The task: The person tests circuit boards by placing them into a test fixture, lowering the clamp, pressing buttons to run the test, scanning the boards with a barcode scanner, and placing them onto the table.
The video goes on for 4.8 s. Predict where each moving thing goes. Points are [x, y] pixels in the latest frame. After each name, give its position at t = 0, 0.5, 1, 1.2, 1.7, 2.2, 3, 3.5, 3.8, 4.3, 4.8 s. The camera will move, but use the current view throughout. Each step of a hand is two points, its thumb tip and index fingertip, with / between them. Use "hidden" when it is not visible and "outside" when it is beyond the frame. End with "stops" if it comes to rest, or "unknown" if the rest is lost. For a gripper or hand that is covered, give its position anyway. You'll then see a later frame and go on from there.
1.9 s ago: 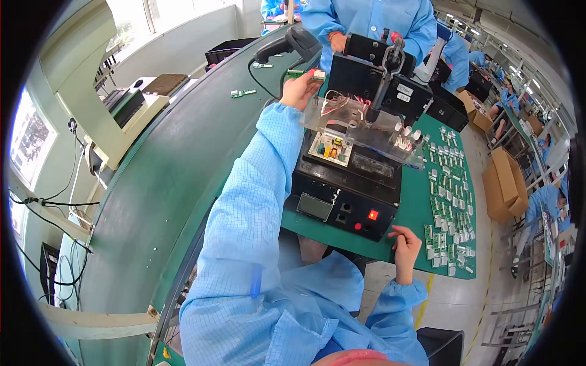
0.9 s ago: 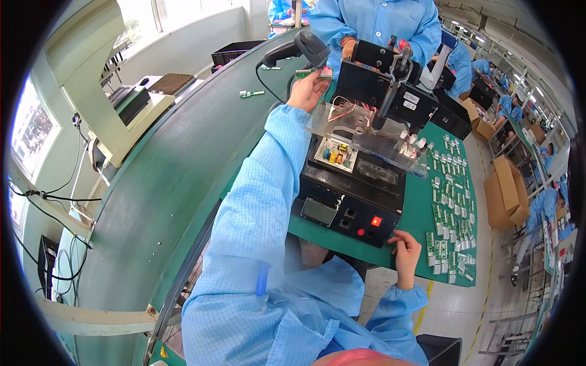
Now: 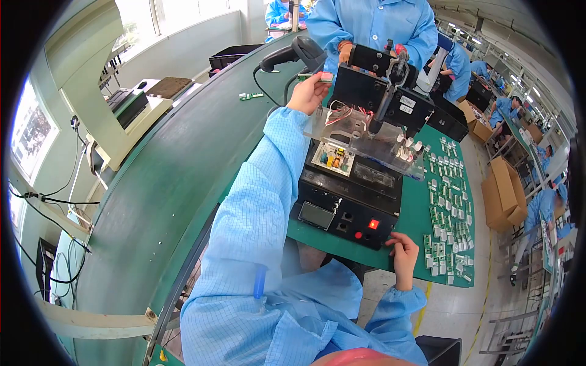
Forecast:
small green circuit board: [316, 77] [308, 82] [314, 75] [310, 78] [290, 99] [205, 151] [210, 146] stops
small green circuit board: [441, 257] [441, 257] [441, 257] [441, 257] [441, 257] [441, 257] [427, 247] [425, 235] [376, 188] [362, 176] [359, 171]
left hand: [319, 74]/[325, 76] [315, 78]/[317, 78] [318, 73]/[322, 73] [318, 75]/[322, 77] [293, 99]/[294, 101] [200, 150]/[195, 148] [285, 152]/[288, 149] [285, 156]/[288, 156] stops
right hand: [397, 245]/[391, 234] [397, 242]/[391, 234] [398, 242]/[393, 234] [398, 241]/[394, 233] [398, 241]/[394, 233] [439, 259]/[443, 248] [420, 262]/[420, 247] [414, 250]/[417, 242] [363, 200]/[371, 196] [357, 184]/[362, 168] [345, 181]/[354, 162]

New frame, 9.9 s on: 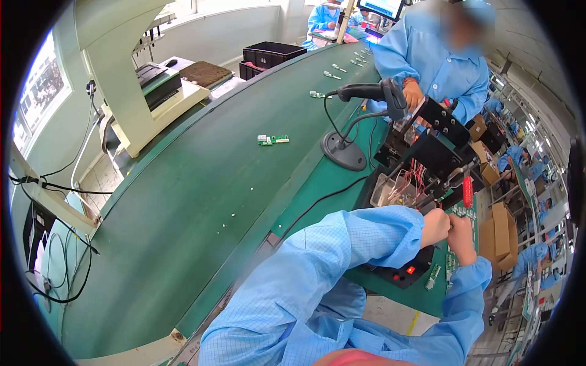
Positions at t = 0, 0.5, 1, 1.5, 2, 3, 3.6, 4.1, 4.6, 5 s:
left hand: [433, 232]/[433, 230] [432, 231]/[431, 230] [432, 222]/[431, 220] [430, 220]/[430, 218] [432, 219]/[431, 217] [427, 220]/[441, 216] [427, 219]/[434, 217] [425, 220]/[434, 216] [431, 218]/[433, 216] [439, 224]/[439, 218]
right hand: [446, 226]/[447, 222] [447, 226]/[447, 223] [442, 224]/[444, 222] [441, 224]/[445, 223] [441, 224]/[445, 222] [446, 225]/[449, 223] [442, 223]/[446, 224] [441, 224]/[446, 224] [442, 223]/[447, 222] [456, 218]/[455, 215]

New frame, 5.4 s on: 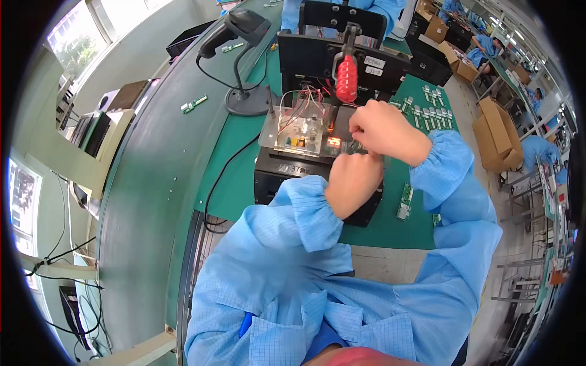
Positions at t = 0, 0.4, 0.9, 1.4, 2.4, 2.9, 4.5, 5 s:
small green circuit board: [344, 145] [344, 145] [344, 145] [344, 145] [344, 145] [344, 145] [252, 132] [254, 66]
left hand: [375, 166]/[366, 151] [383, 169]/[367, 154] [388, 170]/[367, 156] [385, 171]/[367, 156] [382, 171]/[366, 149] [379, 186]/[370, 156] [239, 135]/[228, 123] [254, 60]/[258, 59]
right hand: [360, 133]/[358, 128] [360, 134]/[358, 132] [358, 134]/[356, 130] [357, 135]/[357, 131] [357, 135]/[357, 131] [356, 129]/[361, 108] [396, 215]/[387, 225] [396, 212]/[387, 224]

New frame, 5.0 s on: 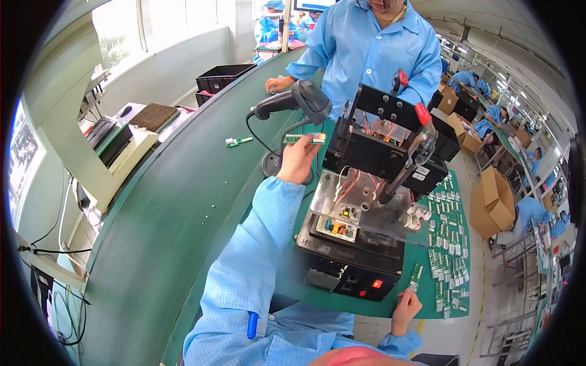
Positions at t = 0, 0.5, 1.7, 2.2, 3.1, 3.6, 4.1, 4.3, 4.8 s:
small green circuit board: [305, 139] [311, 134] [311, 138] [321, 140] [196, 199] [218, 201] stops
small green circuit board: [415, 277] [415, 276] [416, 278] [416, 277] [417, 279] [417, 277] [375, 251] [369, 238] [371, 238]
left hand: [308, 135]/[311, 134] [314, 130]/[318, 128] [316, 133]/[319, 132] [320, 133]/[325, 133] [187, 184]/[181, 174] [252, 184]/[252, 178] [256, 190]/[258, 186] [256, 191]/[258, 187] [299, 153]/[304, 149]
right hand: [408, 288]/[399, 298] [408, 287]/[398, 297] [406, 287]/[397, 296] [406, 287]/[398, 297] [411, 298]/[406, 291] [415, 287]/[410, 280] [375, 256]/[377, 246] [370, 237]/[370, 226] [369, 235]/[369, 227]

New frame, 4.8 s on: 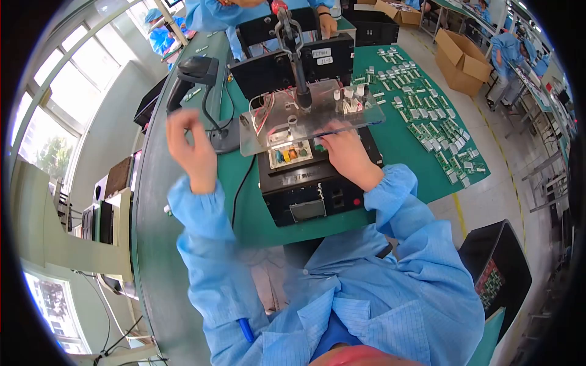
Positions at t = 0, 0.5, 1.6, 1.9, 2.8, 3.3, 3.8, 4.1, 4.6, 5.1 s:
small green circuit board: [322, 145] [339, 137] stops
red-handled toggle clamp lever: [279, 8] outside [301, 80] stops
left hand: [195, 119]/[196, 113] outside [317, 128]/[336, 114] [312, 131]/[335, 116] [308, 128]/[337, 114] [309, 129]/[338, 114] [309, 133]/[333, 117] [309, 133]/[334, 116] [315, 127]/[335, 110] [317, 131]/[334, 117]
right hand: [324, 144]/[319, 137] [346, 207]/[335, 188] [352, 144]/[349, 100] [355, 151]/[349, 103] [358, 151]/[348, 101] [358, 155]/[347, 104] [360, 150]/[349, 100] [361, 151]/[350, 100] [361, 144]/[359, 89] [352, 156]/[346, 103]

